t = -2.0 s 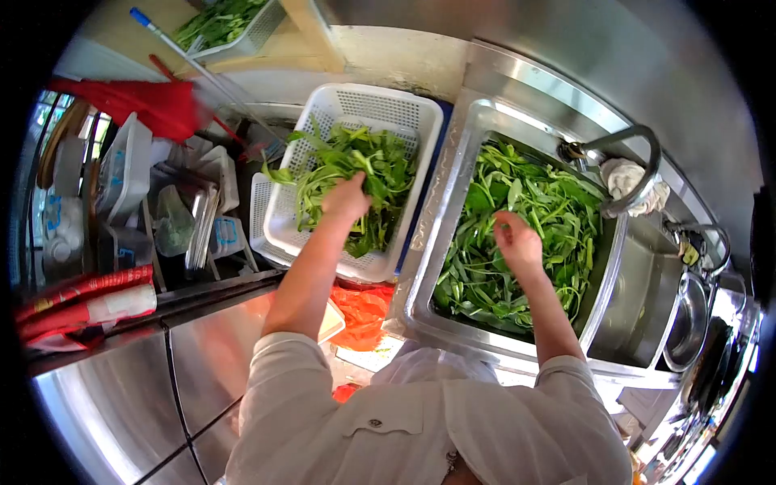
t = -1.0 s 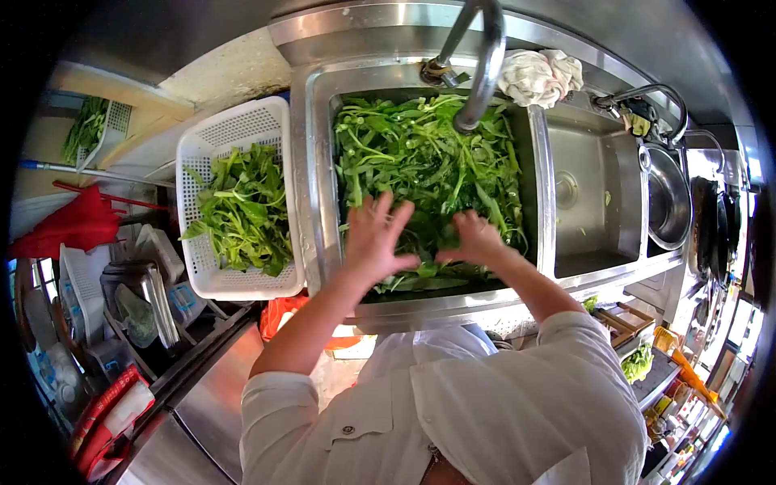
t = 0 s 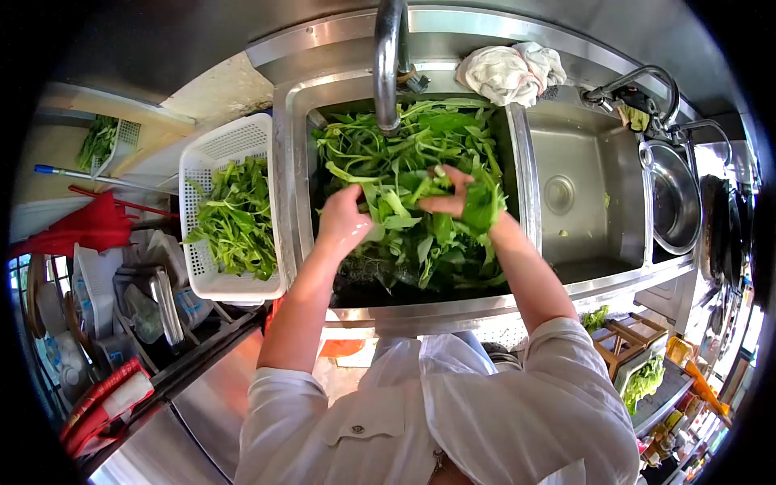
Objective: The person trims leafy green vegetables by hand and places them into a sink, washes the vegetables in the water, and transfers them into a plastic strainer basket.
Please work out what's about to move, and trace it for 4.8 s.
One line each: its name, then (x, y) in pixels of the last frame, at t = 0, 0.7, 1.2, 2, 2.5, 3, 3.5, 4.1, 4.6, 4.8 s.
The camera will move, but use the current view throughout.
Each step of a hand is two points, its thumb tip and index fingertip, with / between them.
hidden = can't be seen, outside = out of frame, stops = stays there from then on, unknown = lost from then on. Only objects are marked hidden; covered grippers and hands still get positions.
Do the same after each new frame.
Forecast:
bunch of leafy greens: (418, 218) (410, 231) (423, 210) (262, 199) (222, 225) (233, 219) stops
bunch of leafy greens: hidden hidden hidden hidden hidden hidden hidden (415, 215) (411, 189) (406, 189)
left hand: (380, 208)/(372, 193) (385, 214)/(378, 202) (394, 212)/(388, 186) (176, 268)/(161, 214) (181, 242)/(180, 239) (204, 230)/(208, 227) (215, 231)/(208, 225) (390, 235)/(384, 202) (379, 210)/(375, 195) (372, 211)/(366, 187)
right hand: (430, 207)/(436, 167) (424, 221)/(425, 199) (421, 221)/(429, 193) (209, 261)/(210, 193) (195, 222)/(194, 200) (238, 225)/(240, 218) (316, 216)/(314, 208) (437, 228)/(428, 195) (428, 199)/(438, 176) (437, 189)/(444, 159)

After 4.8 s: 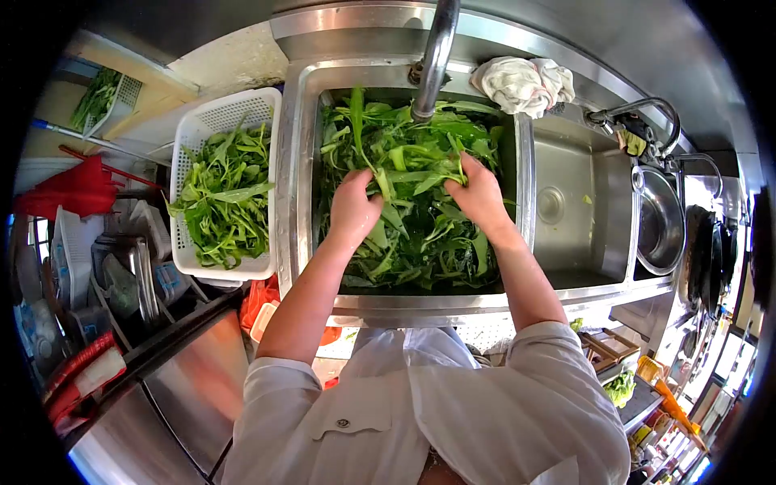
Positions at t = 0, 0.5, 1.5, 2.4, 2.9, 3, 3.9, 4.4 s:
bunch of leafy greens: (406, 182) (401, 217) (371, 181) (234, 187) (231, 198) (221, 196) stops
left hand: (379, 197)/(375, 173) (374, 234)/(371, 213) (338, 214)/(329, 168) (203, 226)/(185, 202) (200, 230)/(178, 209) (200, 231)/(178, 211) (413, 206)/(407, 172) (370, 216)/(370, 190)
right hand: (445, 184)/(454, 156) (433, 226)/(423, 199) (375, 201)/(389, 158) (225, 201)/(222, 178) (191, 146)/(192, 144) (171, 143)/(170, 138) (431, 199)/(443, 169) (448, 223)/(440, 204)

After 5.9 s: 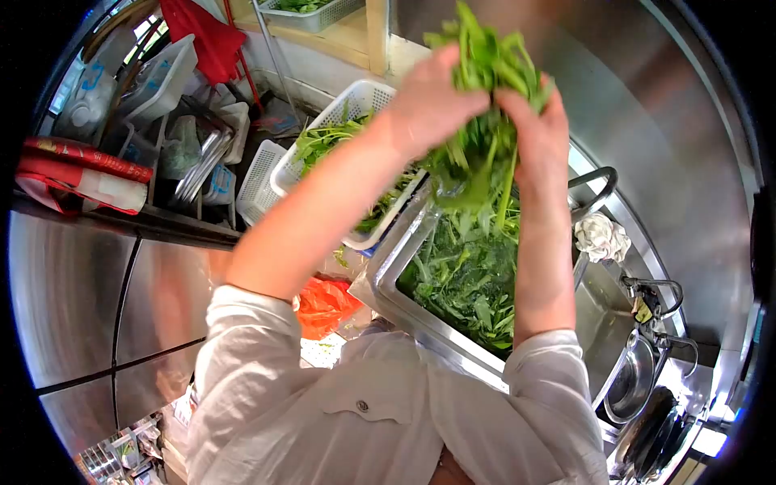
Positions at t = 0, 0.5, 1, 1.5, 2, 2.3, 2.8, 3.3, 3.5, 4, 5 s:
bunch of leafy greens: (483, 109) (367, 137) (368, 152) (357, 160) stops
bunch of leafy greens: hidden hidden hidden hidden (480, 266) (475, 283) (459, 284) (491, 273) (486, 261) (482, 265) (504, 215)
left hand: (488, 100)/(483, 61) (365, 118)/(349, 105) (343, 117)/(326, 107) (368, 113)/(361, 113) (488, 216)/(493, 199) (459, 301)/(469, 262) (442, 269)/(439, 264) (470, 262)/(466, 237) (456, 282)/(469, 257) (460, 254)/(462, 249) (494, 212)/(493, 181)
right hand: (503, 94)/(512, 73) (384, 117)/(389, 94) (412, 128)/(411, 120) (502, 212)/(521, 206) (495, 269)/(509, 255) (478, 302)/(499, 273) (472, 295)/(476, 280) (520, 291)/(533, 276) (490, 311)/(509, 283) (498, 299)/(503, 292) (516, 214)/(532, 185)

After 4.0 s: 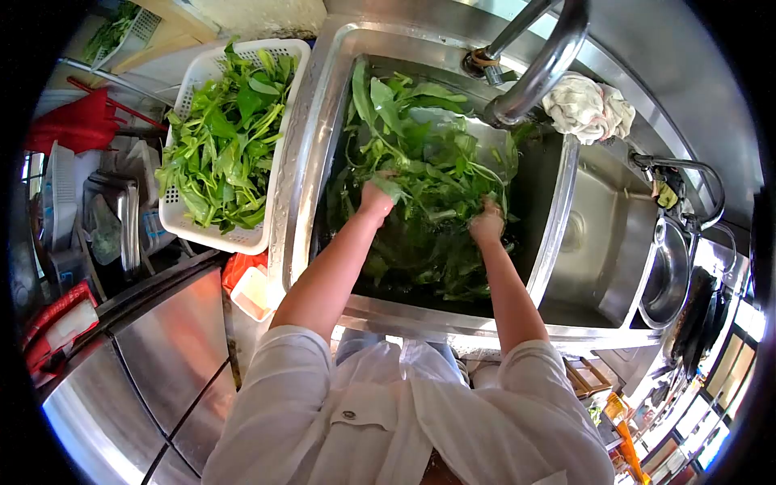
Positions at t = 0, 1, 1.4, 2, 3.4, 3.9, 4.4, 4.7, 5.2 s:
bunch of leafy greens: (434, 188) (335, 170) (81, 102) (213, 128) (222, 135) stops
bunch of leafy greens: hidden hidden hidden hidden (430, 228) (427, 233) (435, 208) (446, 238) (366, 254)
left hand: (391, 192)/(393, 183) (271, 202)/(269, 127) unknown
right hand: (473, 221)/(477, 209) (319, 181)/(317, 93) unknown

